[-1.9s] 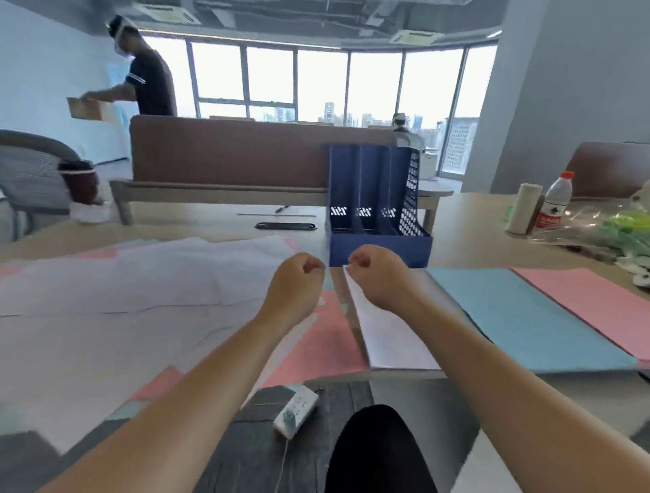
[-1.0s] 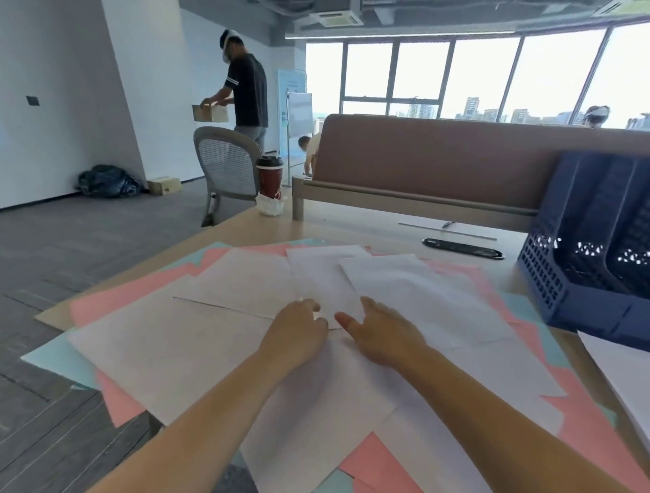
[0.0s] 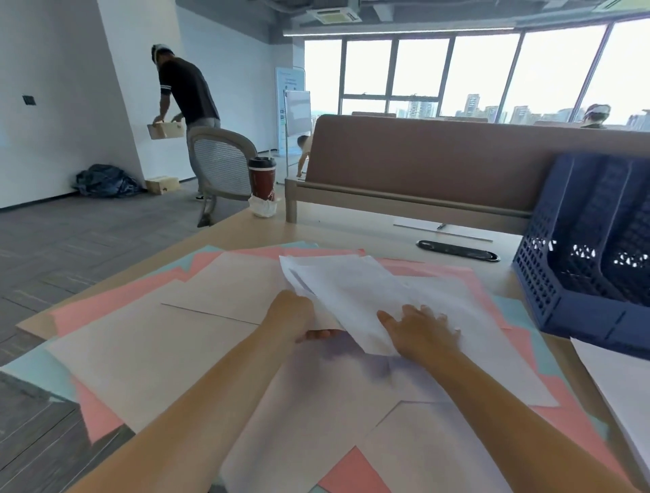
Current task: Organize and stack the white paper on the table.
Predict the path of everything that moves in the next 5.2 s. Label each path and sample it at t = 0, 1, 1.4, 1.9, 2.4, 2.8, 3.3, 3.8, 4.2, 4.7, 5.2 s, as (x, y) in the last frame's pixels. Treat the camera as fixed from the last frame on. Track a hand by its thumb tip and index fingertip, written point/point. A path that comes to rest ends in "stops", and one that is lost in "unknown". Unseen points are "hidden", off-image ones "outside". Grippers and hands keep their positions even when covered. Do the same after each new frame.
stack of white paper sheets: (355, 302) (419, 334) (424, 332) (440, 336) (450, 331) (479, 316) (507, 304) (402, 307) (269, 298) (246, 294) (259, 299)
left hand: (310, 319)/(324, 304) (378, 332)/(376, 334) (381, 318)/(381, 315) (394, 328)/(399, 329) (392, 330)/(396, 330) (414, 325)/(405, 332) (459, 323)/(448, 330) (352, 322)/(354, 324) (222, 305)/(223, 301) (197, 296)/(202, 289) (206, 298)/(212, 291)
right hand: (383, 310)/(404, 311) (448, 330)/(479, 330) (458, 339)/(484, 338) (479, 336)/(502, 331) (514, 341)/(513, 344) (552, 345)/(546, 350) (594, 343)/(584, 346) (474, 326)/(465, 327) (315, 286)/(318, 297) (298, 274)/(306, 269) (304, 271)/(316, 274)

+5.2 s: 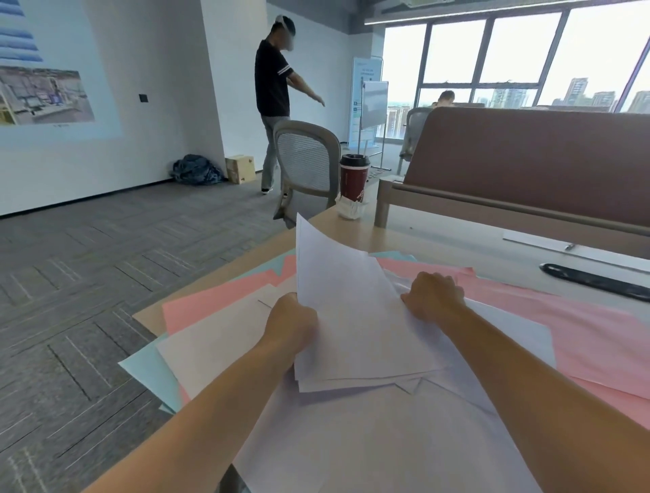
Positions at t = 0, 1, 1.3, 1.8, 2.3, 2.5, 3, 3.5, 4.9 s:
stack of white paper sheets: (355, 317) (434, 332) (437, 335) (473, 365) (490, 418) (479, 415) (464, 390) (298, 332) (265, 393)
left hand: (306, 314)/(309, 304) (386, 323)/(379, 306) (386, 325)/(380, 310) (420, 372)/(402, 345) (403, 393)/(397, 395) (408, 384)/(398, 383) (394, 379)/(378, 360) (235, 340)/(234, 330) (185, 394)/(189, 378)
right hand: (406, 291)/(418, 295) (482, 317)/(498, 315) (492, 320)/(497, 317) (562, 370)/(573, 381) (549, 423)/(582, 440) (562, 424)/(562, 414) (556, 400)/(534, 391) (378, 336)/(360, 328) (322, 349)/(330, 350)

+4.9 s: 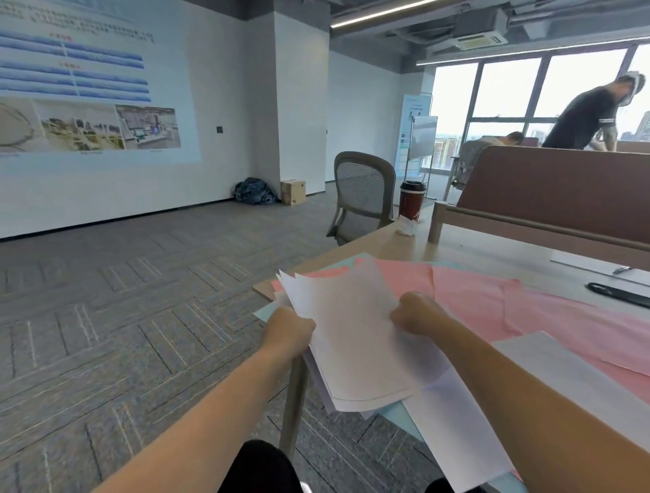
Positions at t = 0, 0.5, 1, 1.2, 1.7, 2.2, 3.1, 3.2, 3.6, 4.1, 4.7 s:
stack of white paper sheets: (357, 337) (367, 333) (452, 375) (457, 381) (499, 383) (628, 453) (622, 429) (625, 404) outside outside outside
left hand: (313, 324)/(310, 318) (315, 328)/(316, 329) (390, 348)/(387, 350) (396, 347)/(391, 349) (434, 344)/(431, 341) (544, 382)/(531, 390) (527, 369)/(490, 352) (535, 355)/(482, 335) (613, 271)/(617, 260) (636, 299)/(606, 284) (607, 309)/(599, 299)
right hand: (395, 316)/(401, 318) (415, 317)/(413, 317) (505, 357)/(505, 358) (510, 362)/(511, 358) (563, 381)/(557, 372) outside outside outside outside outside outside

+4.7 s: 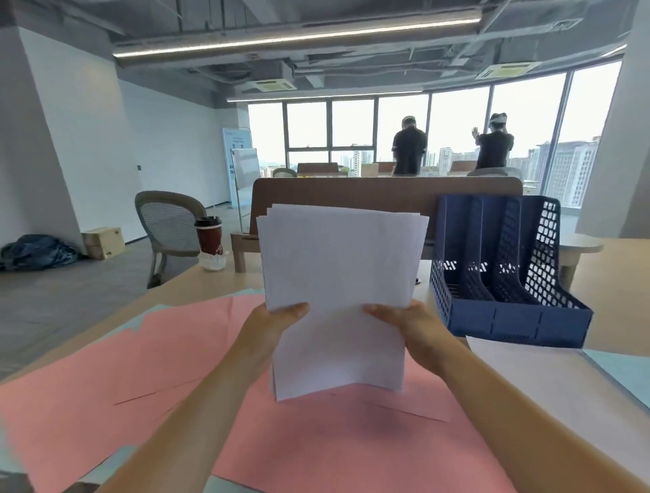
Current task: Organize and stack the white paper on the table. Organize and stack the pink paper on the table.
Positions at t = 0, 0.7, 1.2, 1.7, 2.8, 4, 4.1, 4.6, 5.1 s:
stack of white paper sheets: (340, 300) (348, 298) (461, 306) (551, 384) (538, 413) (569, 403) stops
stack of pink paper sheets: (229, 335) (229, 335) (229, 335) (229, 335) (229, 335) (229, 335) (229, 335) (341, 333) (353, 336)
left hand: (311, 307)/(312, 299) (326, 331)/(325, 323) (454, 351)/(455, 342) (537, 387)/(543, 389) (528, 401)/(529, 393) (347, 357)/(350, 345) (321, 353)/(324, 341) (314, 353)/(304, 335) (328, 343)/(324, 329)
right hand: (367, 309)/(364, 302) (371, 325)/(374, 321) (551, 326)/(545, 323) outside outside (375, 356)/(380, 341) (348, 348)/(358, 330) (330, 356)/(348, 344) (341, 346)/(352, 334)

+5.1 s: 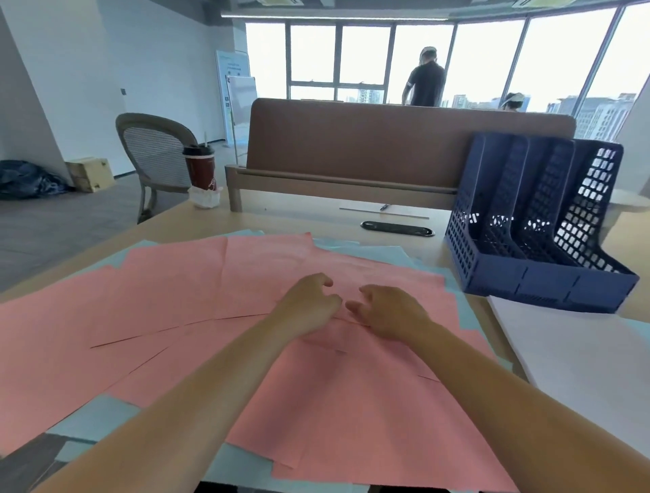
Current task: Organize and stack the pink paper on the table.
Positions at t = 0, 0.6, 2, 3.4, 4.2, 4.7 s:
stack of pink paper sheets: (366, 290) (361, 314) (374, 365) (377, 368) (356, 364) (368, 367)
left hand: (336, 296)/(331, 280) (326, 288)/(323, 281) (333, 332)/(325, 323) (308, 345)/(299, 355) (277, 331)/(264, 320) (275, 322)/(254, 305)
right hand: (350, 300)/(361, 287) (354, 269)/(379, 265) (384, 320)/(401, 321) (409, 327)/(406, 326) (377, 317)/(385, 310) (380, 324)/(388, 329)

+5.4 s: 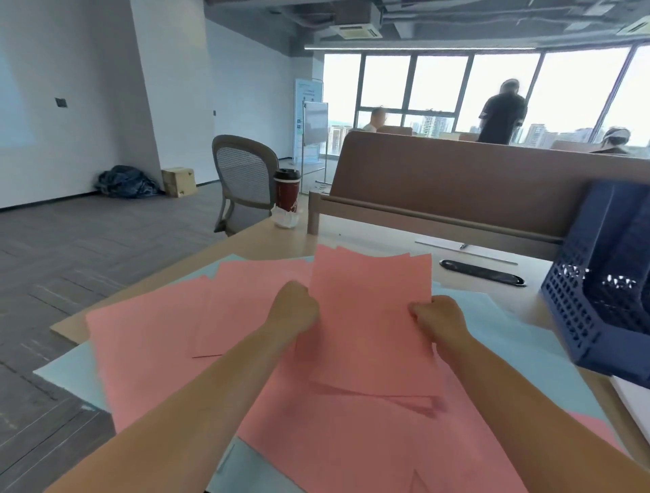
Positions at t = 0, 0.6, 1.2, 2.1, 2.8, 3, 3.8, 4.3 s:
stack of pink paper sheets: (371, 323) (360, 327) (364, 327) (338, 313) (255, 316) (262, 318) (180, 355) (187, 344)
left hand: (306, 309)/(308, 312) (314, 299)/(314, 298) (319, 298)/(316, 297) (287, 299)/(285, 300) (202, 300)/(201, 304) (211, 301)/(207, 301) (104, 349)/(112, 351) (108, 349)/(102, 334)
right hand: (417, 314)/(417, 317) (389, 317)/(410, 302) (389, 319)/(412, 304) (379, 312)/(392, 319) (302, 297)/(300, 297) (306, 297)/(308, 293) (234, 315)/(227, 312) (242, 316)/(237, 310)

